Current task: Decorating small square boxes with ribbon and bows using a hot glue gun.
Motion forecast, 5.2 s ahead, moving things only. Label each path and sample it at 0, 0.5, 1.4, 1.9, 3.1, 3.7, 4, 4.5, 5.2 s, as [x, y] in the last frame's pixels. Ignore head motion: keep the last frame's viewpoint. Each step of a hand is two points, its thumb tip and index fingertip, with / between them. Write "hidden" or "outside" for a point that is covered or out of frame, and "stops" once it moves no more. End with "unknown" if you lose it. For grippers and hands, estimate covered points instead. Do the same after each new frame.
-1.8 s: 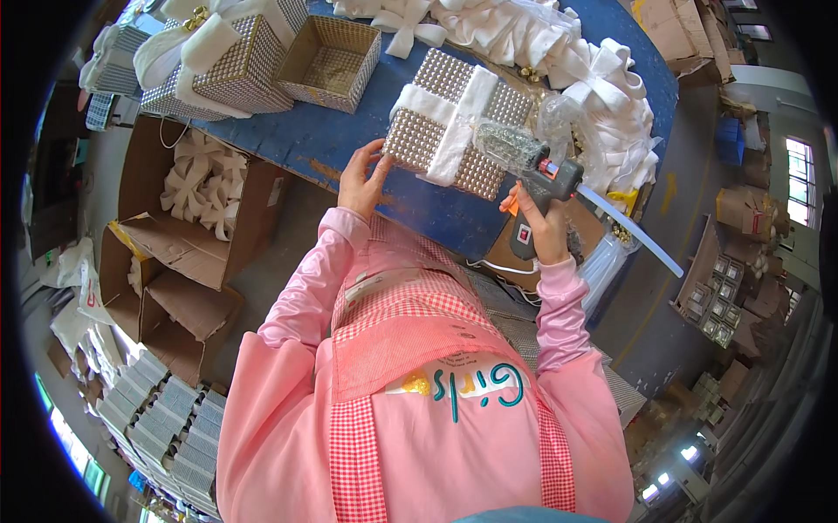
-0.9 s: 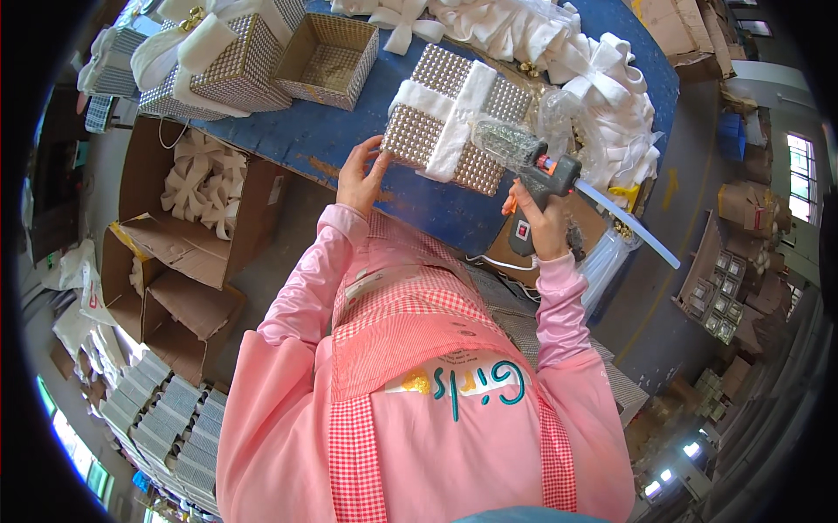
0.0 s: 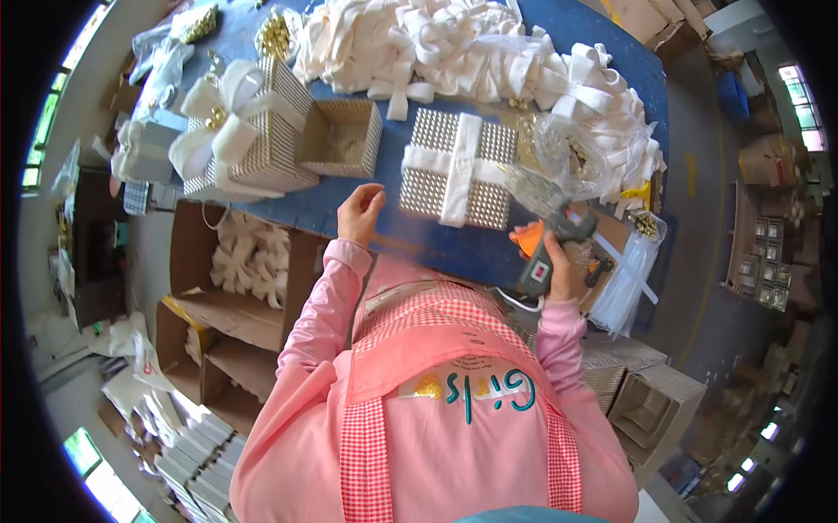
hot glue gun: [553, 216] [560, 231] [605, 252] [628, 259] [581, 196] [590, 208] [595, 221] [594, 218] [516, 172]
large white fabric bow: [579, 81] [579, 81] [579, 81] [571, 87] [471, 163] stops
left hand: [392, 192]/[391, 188] [414, 129]/[410, 143] [544, 87]/[541, 86] [553, 95]/[546, 92] [455, 178]/[446, 178] [479, 201]/[489, 176] [477, 196]/[486, 170] [468, 207]/[478, 181] [434, 191]/[431, 172]
right hand: [560, 230]/[543, 222] [573, 266]/[557, 253] [579, 283]/[568, 273] [595, 286]/[588, 278] [568, 234]/[556, 226] [580, 241]/[566, 232] [581, 252]/[569, 242] [580, 249]/[567, 240] [526, 220]/[526, 219]

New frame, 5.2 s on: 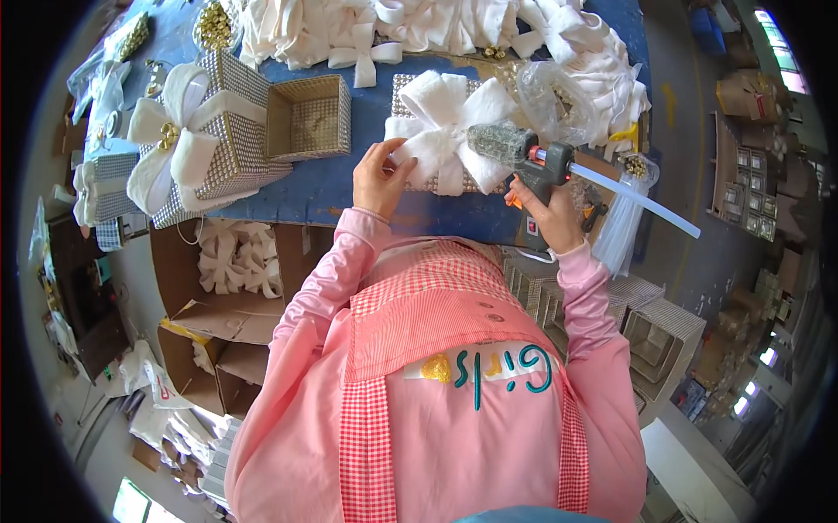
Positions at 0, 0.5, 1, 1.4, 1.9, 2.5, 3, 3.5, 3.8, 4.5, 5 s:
hot glue gun: [528, 157] [525, 158] [521, 152] [525, 152] [593, 191] [560, 211] [557, 219] stops
clear plastic bag of gold bells: [557, 102] [557, 102] [557, 102] [557, 102] [557, 102] [557, 102] [557, 102] [557, 102] [554, 89] [569, 86] [546, 85]
left hand: [419, 164]/[411, 144] [420, 166]/[411, 146] [420, 166]/[411, 148] [418, 166]/[410, 148] [415, 166]/[408, 146] [391, 168]/[381, 151] [362, 177]/[348, 163] [376, 256]/[362, 244] [385, 245]/[369, 231] [393, 250]/[383, 238] [397, 253]/[389, 241]
right hand: [525, 185]/[523, 182] [525, 194]/[528, 190] [527, 180]/[523, 182] [526, 187]/[530, 187] [591, 222]/[580, 209] [550, 216]/[536, 224] [573, 158]/[569, 161] [527, 108]/[530, 86] [533, 88]/[534, 83] [568, 73]/[560, 69] [551, 94]/[546, 87]

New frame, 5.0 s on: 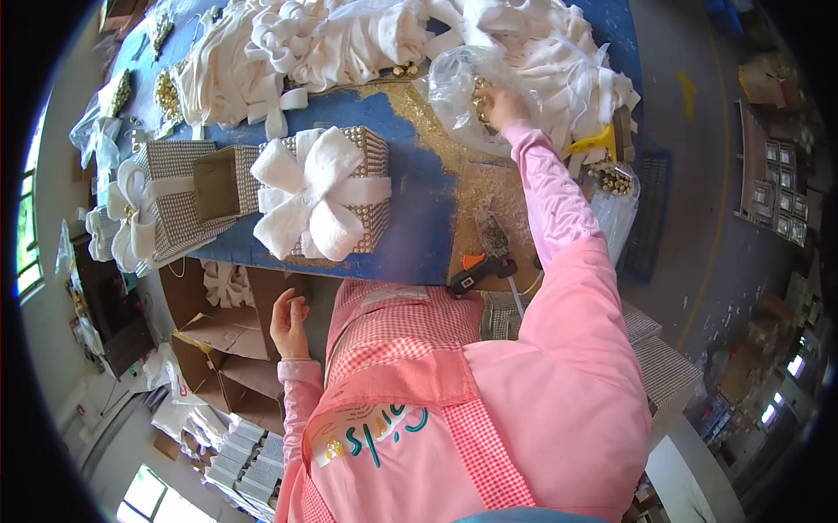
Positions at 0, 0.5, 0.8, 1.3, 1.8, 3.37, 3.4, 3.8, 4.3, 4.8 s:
cluster of gold bells: hidden [509, 93] [403, 186] [305, 257] [286, 254] [307, 239] [306, 240] [305, 238] [306, 229] [316, 187]
left hand: [302, 302]/[298, 290] [295, 287]/[291, 275] [318, 241]/[337, 230] [291, 246]/[314, 231] [282, 252]/[291, 232] [303, 233]/[316, 219] [301, 233]/[315, 219] [299, 230]/[316, 217] [304, 224]/[310, 208] [319, 178]/[320, 165]
right hand: [494, 104]/[490, 96] [511, 94]/[521, 86] [431, 186]/[433, 161] [320, 273]/[316, 251] [298, 263]/[293, 245] [320, 249]/[308, 233] [320, 249]/[308, 233] [317, 248]/[307, 231] [319, 237]/[311, 219] [329, 191]/[327, 177]

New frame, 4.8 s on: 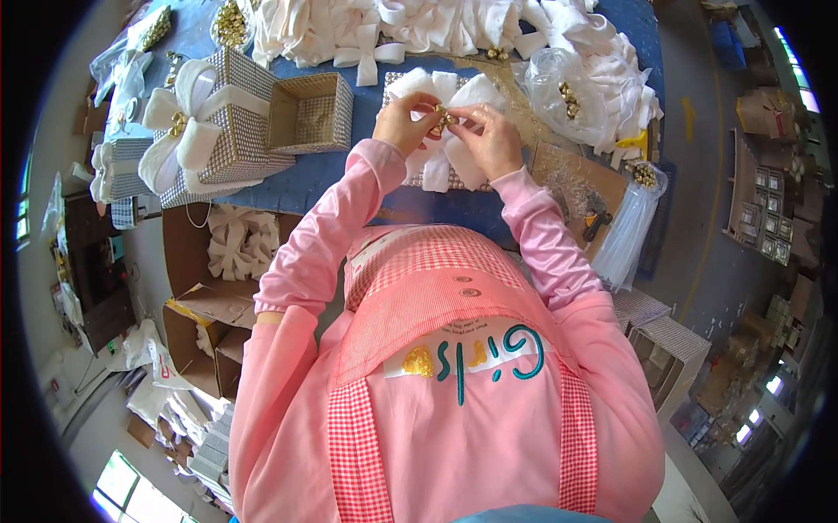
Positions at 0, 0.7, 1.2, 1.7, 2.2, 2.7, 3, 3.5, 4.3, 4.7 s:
left hand: [447, 115]/[444, 106] [439, 120]/[439, 113] [444, 141]/[439, 113] [439, 143]/[440, 124] [438, 143]/[439, 124] [446, 141]/[443, 124] [446, 138]/[442, 124] [457, 139]/[451, 125] [450, 141]/[448, 120] [441, 140]/[438, 116]
right hand: [459, 127]/[459, 115] [459, 134]/[460, 122] [457, 135]/[459, 125] [457, 135]/[456, 128] [457, 135]/[457, 129] [466, 133]/[465, 124] [465, 131]/[464, 125] [474, 133]/[474, 126] [466, 133]/[467, 126] [481, 125]/[479, 118]

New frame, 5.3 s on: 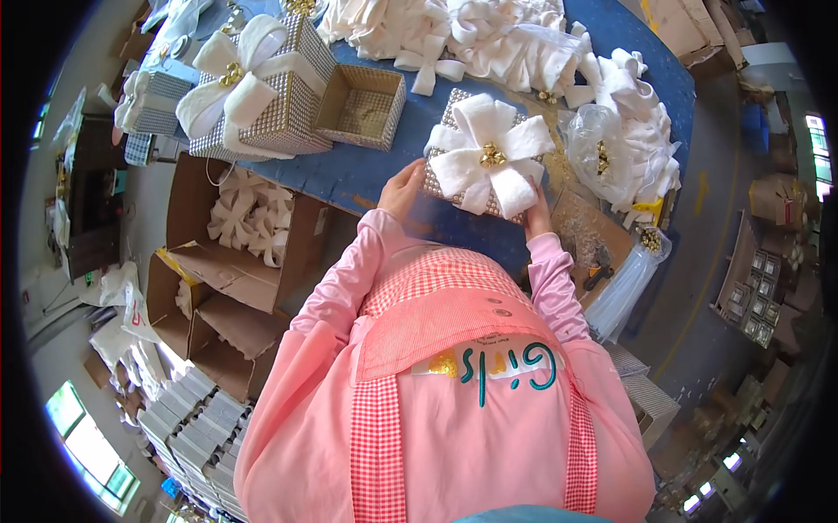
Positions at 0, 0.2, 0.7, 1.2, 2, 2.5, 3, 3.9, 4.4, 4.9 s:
silver beaded box with white ribbon: [483, 157] [483, 158] [482, 158] [481, 160] [485, 157] [482, 156] [417, 132] [363, 103] stops
large white fabric bow: [490, 153] [490, 154] [489, 155] [492, 157] [491, 152] [488, 153] [411, 123] [352, 89] stops
cluster of gold bells: [492, 154] [493, 155] [491, 156] [495, 156] [491, 152] [490, 153] [442, 129] [348, 89] [348, 89] [339, 88]
small open beaded box: [360, 106] [360, 106] [360, 106] [360, 106] [362, 101] [367, 75] [396, 13] [497, 167] [481, 170] [481, 170]
left hand: [428, 170]/[429, 164] [429, 168]/[429, 160] [439, 175]/[434, 164] [354, 139]/[352, 147] [355, 120]/[357, 128] [365, 104]/[369, 100] [390, 58]/[396, 49] [482, 187]/[475, 169] [370, 118]/[377, 113] [353, 91]/[341, 83]
right hand: [537, 177]/[533, 173] [539, 178]/[531, 174] [533, 193]/[532, 185] [535, 200]/[526, 194] [519, 207]/[523, 193] [515, 206]/[517, 194] [431, 147]/[435, 136] [549, 193]/[543, 189] [527, 187]/[533, 182] [522, 188]/[525, 183]

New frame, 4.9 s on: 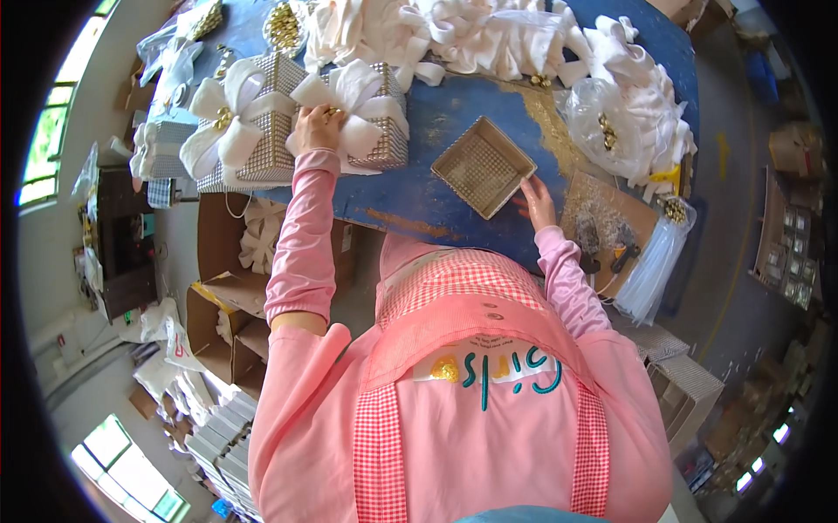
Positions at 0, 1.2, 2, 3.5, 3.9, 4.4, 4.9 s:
cluster of gold bells: [331, 112] [329, 109] [335, 114] [339, 116] [338, 115] [348, 118] [341, 116]
left hand: [347, 112]/[334, 106] [346, 113]/[331, 105] [395, 150]/[376, 113] [355, 117]/[343, 109] [353, 116]/[344, 109] [363, 120]/[355, 110] [355, 124]/[348, 110]
right hand: [531, 179]/[535, 173] [528, 179]/[532, 174] [529, 181]/[534, 177] [538, 177]/[541, 175] [537, 176]/[539, 175] [554, 168]/[561, 159] [357, 116]/[357, 105]

